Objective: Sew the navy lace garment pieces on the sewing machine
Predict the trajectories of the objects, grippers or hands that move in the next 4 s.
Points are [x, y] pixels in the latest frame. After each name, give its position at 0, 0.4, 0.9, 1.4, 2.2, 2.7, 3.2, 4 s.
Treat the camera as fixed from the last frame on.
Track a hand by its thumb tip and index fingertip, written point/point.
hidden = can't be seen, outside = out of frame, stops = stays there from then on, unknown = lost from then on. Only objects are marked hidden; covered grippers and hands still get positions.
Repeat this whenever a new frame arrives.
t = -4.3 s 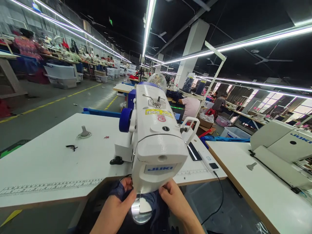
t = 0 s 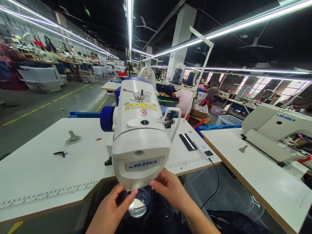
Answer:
left hand: [136, 189]/[135, 185] [136, 189]/[135, 186] [136, 189]/[135, 187] [137, 189]/[135, 188] [136, 186]/[134, 188] [131, 187]/[129, 179] [130, 186]/[129, 183] [130, 185]/[131, 178]
right hand: [151, 184]/[150, 181] [149, 186]/[148, 183] [157, 184]/[153, 184] [149, 192]/[142, 189] [143, 185]/[144, 177] [154, 185]/[153, 180] stops

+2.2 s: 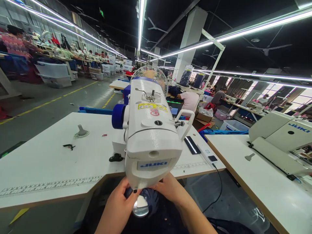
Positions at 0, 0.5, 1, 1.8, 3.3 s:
left hand: [140, 185]/[138, 187] [135, 185]/[133, 177] [135, 184]/[133, 181] [135, 183]/[135, 176] [120, 185]/[120, 190]
right hand: [147, 185]/[148, 176] [158, 186]/[156, 181] [159, 186]/[156, 180] [158, 185]/[156, 181] [151, 185]/[150, 180]

